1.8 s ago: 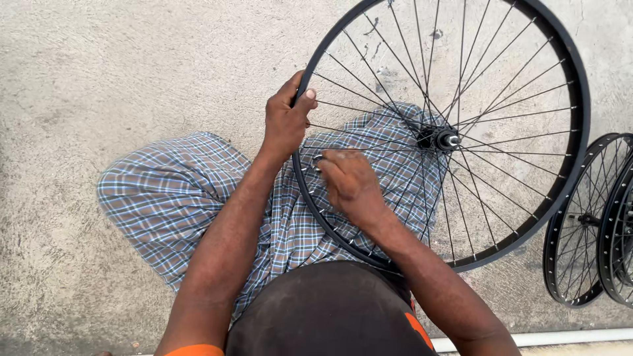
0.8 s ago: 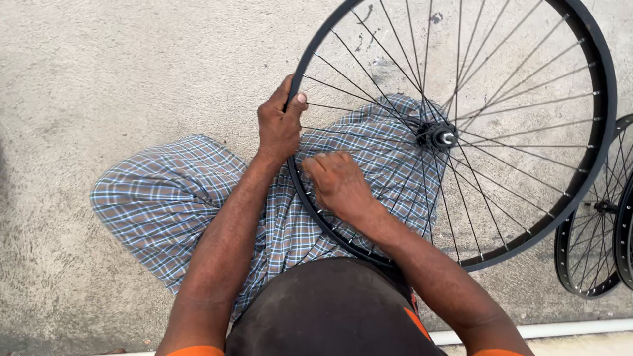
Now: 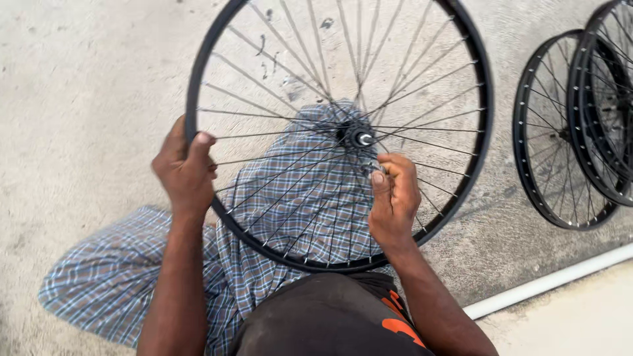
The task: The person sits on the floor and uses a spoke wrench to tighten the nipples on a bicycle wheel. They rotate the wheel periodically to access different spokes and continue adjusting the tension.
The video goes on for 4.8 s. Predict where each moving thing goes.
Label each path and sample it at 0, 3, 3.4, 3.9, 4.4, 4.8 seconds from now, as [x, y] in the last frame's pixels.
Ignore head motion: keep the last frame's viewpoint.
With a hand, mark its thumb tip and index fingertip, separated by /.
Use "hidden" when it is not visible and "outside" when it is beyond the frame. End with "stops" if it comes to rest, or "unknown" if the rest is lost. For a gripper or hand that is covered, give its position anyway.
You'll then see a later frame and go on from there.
black spoked bicycle wheel: [346, 127] hidden hidden outside stops
black spoked bicycle wheel: hidden outside [130, 51] [348, 112] [349, 110] [347, 101]
round metal spoke wrench: [374, 169] [229, 123] [324, 60] [313, 109] [301, 165] [300, 175]
left hand: [204, 136]/[195, 113] outside outside [227, 182]/[223, 172] [238, 176]/[236, 158] [257, 172]/[237, 152]
right hand: [379, 175]/[377, 173] [230, 111]/[229, 119] [335, 47]/[322, 58] [496, 135]/[490, 135] [320, 170]/[324, 163] [302, 183]/[305, 176]

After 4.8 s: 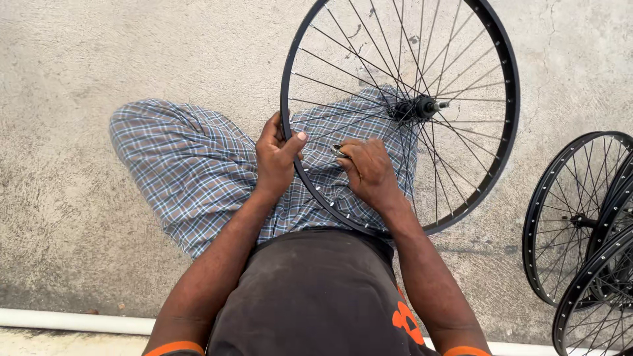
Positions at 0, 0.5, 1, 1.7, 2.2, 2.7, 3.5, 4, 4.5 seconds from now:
black spoked bicycle wheel: [405, 107] [404, 102] [412, 113] [378, 15] [396, 19] [596, 57] outside outside outside
round metal spoke wrench: [339, 150] [332, 159] [427, 151] [401, 57] [412, 71] [606, 157] outside outside outside
left hand: [303, 133]/[292, 111] [291, 128]/[277, 103] [293, 144]/[287, 134] [262, 46]/[256, 41] [256, 60]/[253, 51] [309, 46]/[304, 13] [151, 121]/[132, 115] unknown
right hand: [338, 159]/[343, 153] [332, 166]/[337, 160] [428, 154]/[430, 157] [406, 52]/[401, 60] [414, 69]/[406, 80] [607, 173]/[588, 174] outside outside unknown

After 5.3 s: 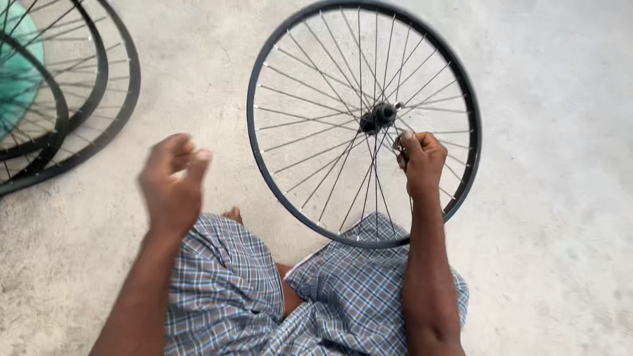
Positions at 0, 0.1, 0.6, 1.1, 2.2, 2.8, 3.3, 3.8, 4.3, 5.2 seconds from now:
black spoked bicycle wheel: [369, 121] [362, 135] [368, 146] [366, 143] [359, 154] [360, 155] [359, 153] [364, 150] [371, 149] [394, 173]
round metal spoke wrench: [401, 142] [394, 155] [392, 172] [410, 171] [323, 189] [398, 180] [361, 180] [359, 183] [345, 179] [332, 195]
left hand: [197, 160]/[184, 147] [248, 131]/[232, 120] [284, 112]/[277, 97] [275, 163]/[271, 157] [271, 116]/[272, 121] [263, 172]/[253, 169] [272, 118]/[264, 124] [278, 168]/[258, 169] [288, 113]/[285, 121] [316, 141]/[302, 118]
right hand: [409, 132]/[408, 144] [400, 147]/[400, 160] [395, 160]/[395, 171] [406, 162]/[407, 174] [319, 191]/[325, 193] [396, 180]/[398, 185] [357, 182]/[362, 185] [356, 184]/[361, 187] [341, 179]/[348, 180] [331, 203]/[335, 198]

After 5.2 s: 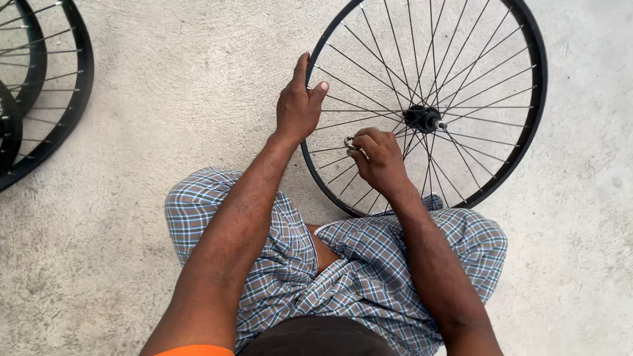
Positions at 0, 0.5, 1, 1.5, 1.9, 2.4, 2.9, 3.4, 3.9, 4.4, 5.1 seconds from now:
black spoked bicycle wheel: [423, 111] [421, 118] [430, 113] [432, 110] [432, 109] [433, 108] [431, 109] [431, 108] [428, 109] [432, 105] [408, 100]
round metal spoke wrench: [351, 143] [311, 159] [324, 158] [330, 157] [330, 159] [332, 158] [326, 158] [329, 159] [353, 146] [373, 142] [369, 128]
left hand: [327, 79]/[306, 50] [302, 69]/[304, 63] [328, 72]/[326, 62] [339, 74]/[324, 58] [337, 75]/[323, 58] [335, 76]/[326, 64] [335, 76]/[322, 61] [333, 71]/[319, 60] [333, 53]/[333, 59] [336, 57]/[329, 46] [310, 55]/[307, 53]
right hand: [350, 152]/[355, 146] [314, 161]/[317, 158] [326, 156]/[331, 150] [330, 158]/[330, 155] [331, 164]/[330, 150] [329, 165]/[333, 150] [331, 159]/[334, 149] [332, 162]/[329, 149] [350, 152]/[354, 146] [368, 148]/[374, 143] [367, 136]/[371, 128]

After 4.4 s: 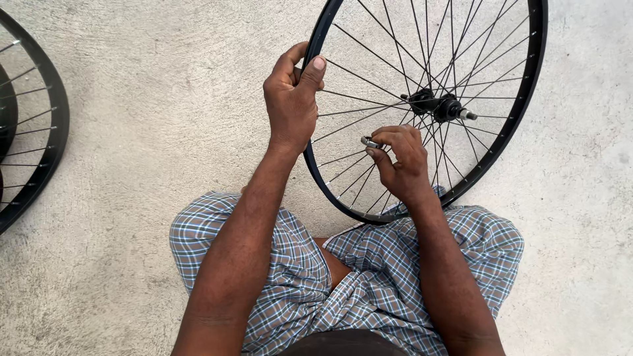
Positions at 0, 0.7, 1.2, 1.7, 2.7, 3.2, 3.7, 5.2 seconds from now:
black spoked bicycle wheel: [429, 101] [404, 96] [408, 138] [434, 167] [436, 158] [441, 152] [445, 151] [439, 176]
round metal spoke wrench: [371, 142] [366, 129] [365, 178] [362, 198] [357, 183] [354, 161] [365, 149] [360, 226]
left hand: [324, 61]/[315, 47] [296, 59]/[293, 56] [308, 111]/[306, 111] [348, 118]/[322, 120] [314, 175]/[307, 176] [352, 253]/[348, 246] [277, 191]/[278, 180] [339, 109]/[337, 85]
right hand: [366, 148]/[372, 143] [364, 137]/[368, 128] [369, 180]/[368, 173] [369, 206]/[367, 197] [356, 185]/[360, 183] [349, 163]/[356, 159] [359, 153]/[365, 147] [363, 233]/[364, 224]

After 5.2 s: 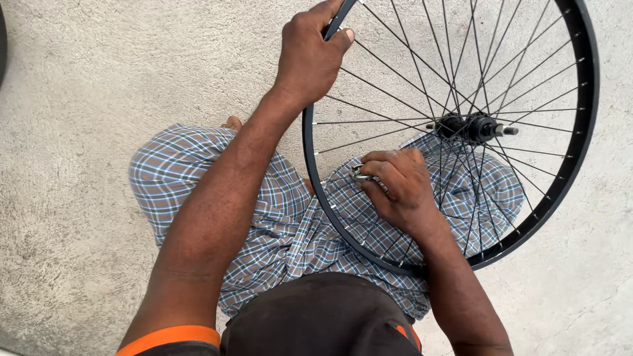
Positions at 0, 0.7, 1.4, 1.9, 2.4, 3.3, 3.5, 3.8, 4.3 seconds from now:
black spoked bicycle wheel: [457, 124] [466, 122] [470, 121] [470, 123] [467, 120] [472, 124] [473, 124] [471, 126] [477, 130]
round metal spoke wrench: [360, 173] [369, 177] [350, 178] [340, 179] [347, 181] [333, 155] [337, 155] [329, 156] [329, 157]
left hand: [352, 30]/outside [375, 28]/[374, 9] [377, 25]/outside [371, 29]/outside [369, 29]/outside [364, 37]/outside [363, 40]/outside [356, 42]/[354, 1] [353, 43]/[353, 1]
right hand: [363, 181]/[365, 171] [360, 190]/[373, 180] [356, 184]/[355, 173] [349, 184]/[349, 165] [351, 182]/[345, 162] [334, 159]/[333, 151] [334, 157]/[334, 140] [330, 167]/[329, 148] [329, 165]/[330, 143]

